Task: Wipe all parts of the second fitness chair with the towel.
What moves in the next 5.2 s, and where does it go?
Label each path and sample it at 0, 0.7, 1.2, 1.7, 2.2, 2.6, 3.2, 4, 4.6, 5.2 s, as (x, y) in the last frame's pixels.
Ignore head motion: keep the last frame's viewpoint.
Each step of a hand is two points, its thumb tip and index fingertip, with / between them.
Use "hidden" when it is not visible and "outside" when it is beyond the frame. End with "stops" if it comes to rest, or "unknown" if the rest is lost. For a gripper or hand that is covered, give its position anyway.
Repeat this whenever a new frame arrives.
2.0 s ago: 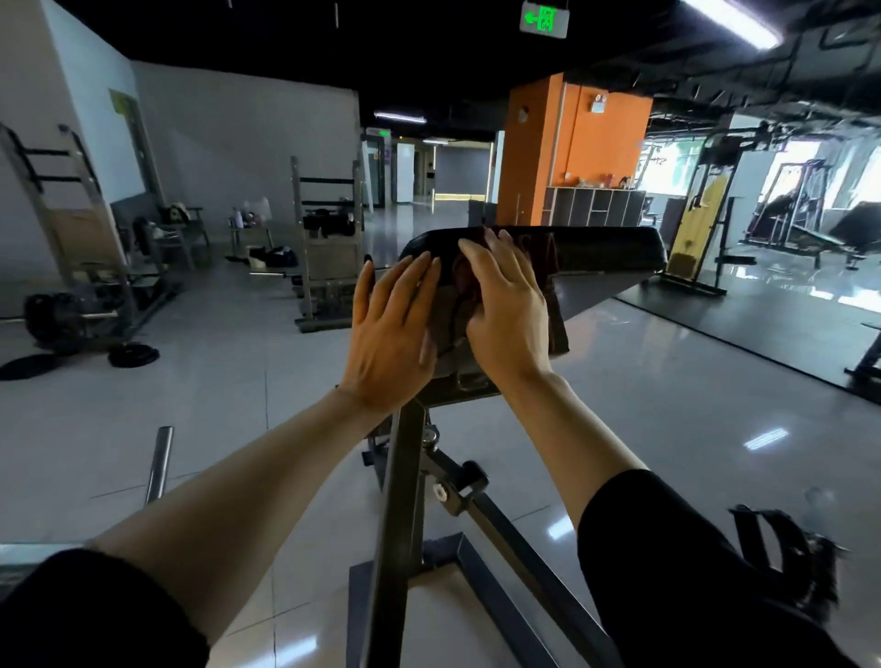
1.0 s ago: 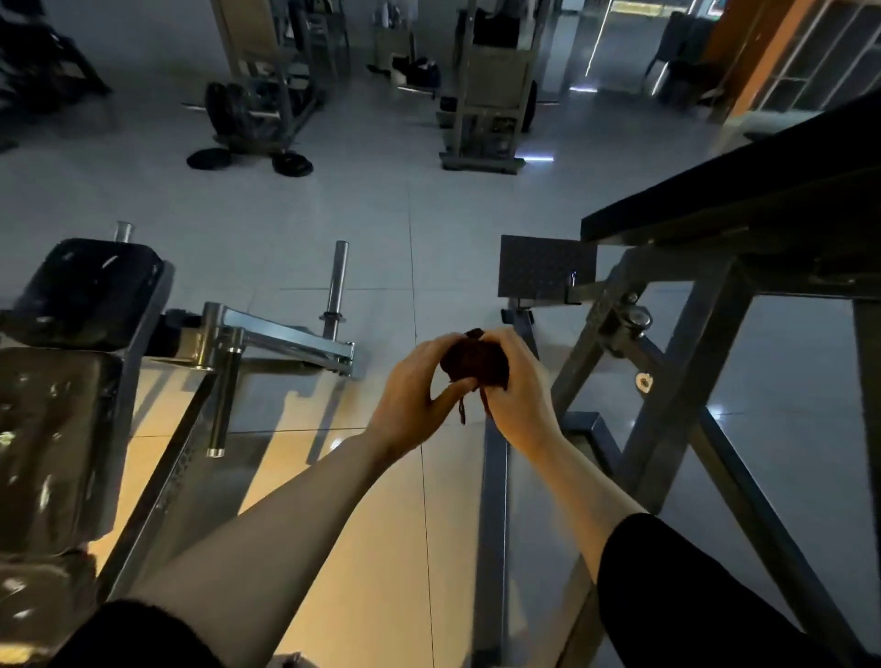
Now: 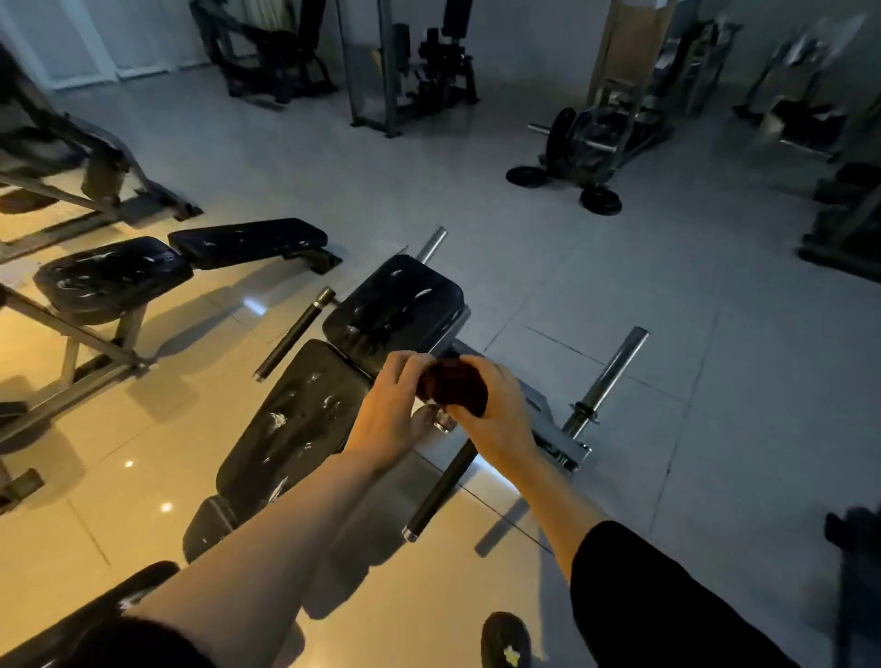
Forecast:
dark red towel: (453, 384) (484, 268) (467, 274) (444, 274) (431, 272) (434, 268) (427, 265) (418, 253) (435, 260) (472, 290)
left hand: (435, 406)/(436, 363) (451, 295)/(445, 269) (465, 290)/(442, 264) (459, 291)/(438, 269) (459, 292)/(438, 270) (460, 290)/(438, 272) (459, 292)/(425, 263) (459, 295)/(423, 263) (456, 297)/(422, 265) (475, 314)/(450, 290)
right hand: (447, 404)/(459, 358) (484, 277)/(487, 262) (468, 280)/(462, 265) (446, 277)/(432, 264) (434, 278)/(420, 265) (435, 270)/(423, 259) (428, 270)/(416, 261) (422, 256)/(408, 245) (442, 271)/(425, 260) (475, 295)/(460, 282)

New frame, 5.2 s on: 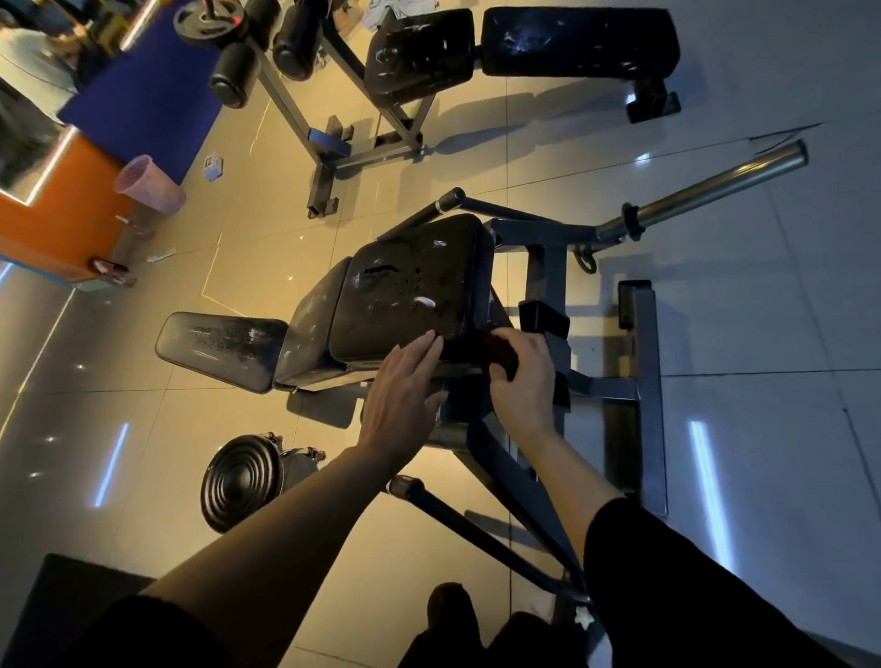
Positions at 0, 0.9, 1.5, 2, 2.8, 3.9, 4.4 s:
dark red towel: (498, 353) (498, 309) (505, 346) (514, 331) (477, 342) (425, 257) (420, 254)
left hand: (445, 392)/(438, 334) (424, 390)/(437, 327) (425, 393)/(439, 328) (426, 390)/(440, 325) (420, 388)/(435, 335) (381, 340)/(396, 290) (380, 343)/(394, 293)
right hand: (495, 363)/(494, 327) (479, 343)/(482, 302) (497, 361)/(500, 333) (502, 352)/(505, 322) (469, 360)/(469, 325) (413, 292)/(415, 260) (411, 291)/(414, 262)

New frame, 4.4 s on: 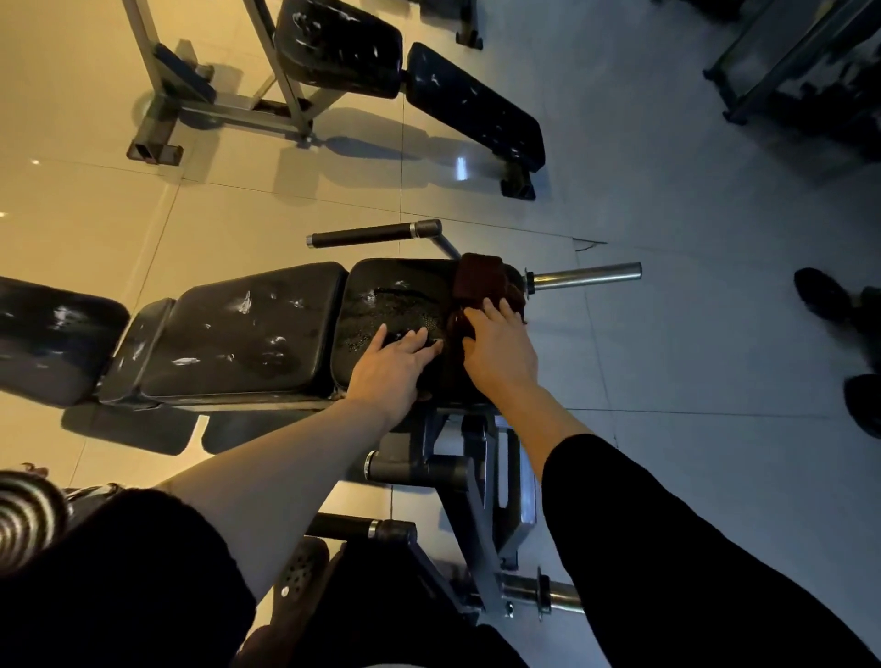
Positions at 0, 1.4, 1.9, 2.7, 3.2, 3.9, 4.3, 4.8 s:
dark red towel: (482, 296) (495, 282) (494, 285) (493, 290) (477, 302) (489, 340) (480, 341) (471, 347)
left hand: (418, 378)/(443, 328) (410, 371)/(413, 314) (408, 370)/(412, 312) (396, 374)/(398, 323) (385, 383)/(392, 334) (378, 399)/(395, 342) (362, 371)/(380, 326) (360, 371)/(383, 328)
right hand: (468, 331)/(466, 301) (460, 292)/(476, 257) (458, 299)/(467, 261) (468, 320)/(477, 288) (456, 324)/(458, 292) (454, 366)/(468, 326) (453, 365)/(474, 331) (455, 334)/(481, 302)

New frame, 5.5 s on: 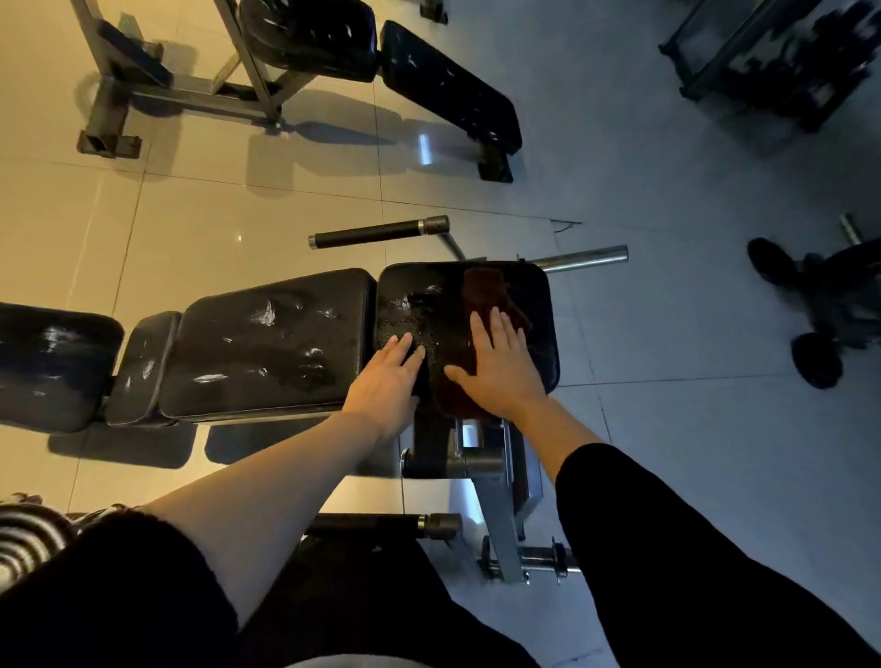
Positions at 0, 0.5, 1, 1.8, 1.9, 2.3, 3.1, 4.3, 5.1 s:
dark red towel: (485, 328) (497, 365) (504, 324) (484, 308) (520, 281) (485, 284) (430, 274) (449, 300) (404, 357)
left hand: (419, 388)/(421, 331) (438, 376)/(444, 320) (438, 375)/(442, 321) (414, 374)/(395, 324) (414, 373)/(395, 324) (414, 373)/(397, 321) (411, 371)/(392, 318) (375, 410)/(372, 364) (376, 431)/(378, 377)
right hand: (449, 363)/(478, 306) (514, 358)/(516, 323) (474, 349)/(501, 299) (471, 342)/(460, 310) (493, 307)/(491, 276) (474, 314)/(470, 279) (402, 299)/(397, 266) (434, 334)/(424, 302) (395, 403)/(375, 360)

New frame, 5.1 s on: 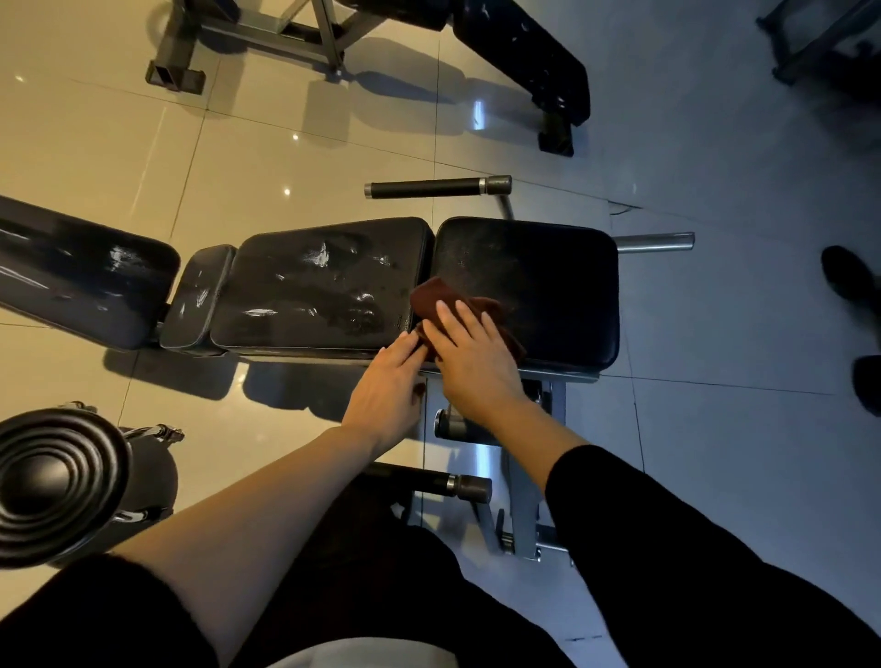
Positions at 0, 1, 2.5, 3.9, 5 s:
dark red towel: (457, 311) (489, 275) (466, 255) (584, 247) (471, 296)
left hand: (421, 381)/(429, 328) (445, 332)/(446, 283) (435, 321)/(426, 273) (509, 318)/(513, 276) (433, 359)/(432, 321)
right hand: (443, 357)/(427, 310) (465, 302)/(460, 264) (447, 284)/(441, 248) (556, 257)/(556, 229) (453, 326)/(444, 290)

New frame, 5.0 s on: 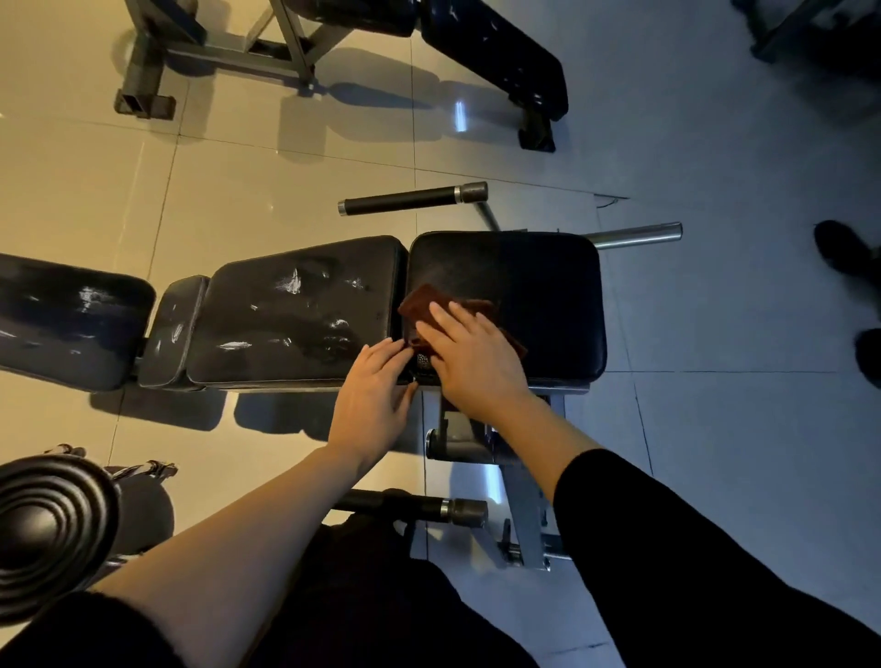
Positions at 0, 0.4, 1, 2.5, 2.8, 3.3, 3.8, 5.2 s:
dark red towel: (447, 317) (465, 340) (569, 360) (569, 414) (545, 406) (575, 401) (532, 408) (585, 402)
left hand: (412, 386)/(409, 346) (427, 399)/(427, 354) (438, 413)/(449, 364) (476, 392)/(538, 362) (486, 393)/(541, 363) (479, 384)/(540, 366) (478, 381)/(537, 367) (474, 378)/(538, 364)
right hand: (431, 350)/(420, 311) (446, 384)/(437, 333) (538, 403)/(548, 350) (544, 416)/(587, 402) (522, 414)/(566, 401) (541, 402)/(591, 391) (509, 412)/(551, 401) (551, 394)/(598, 398)

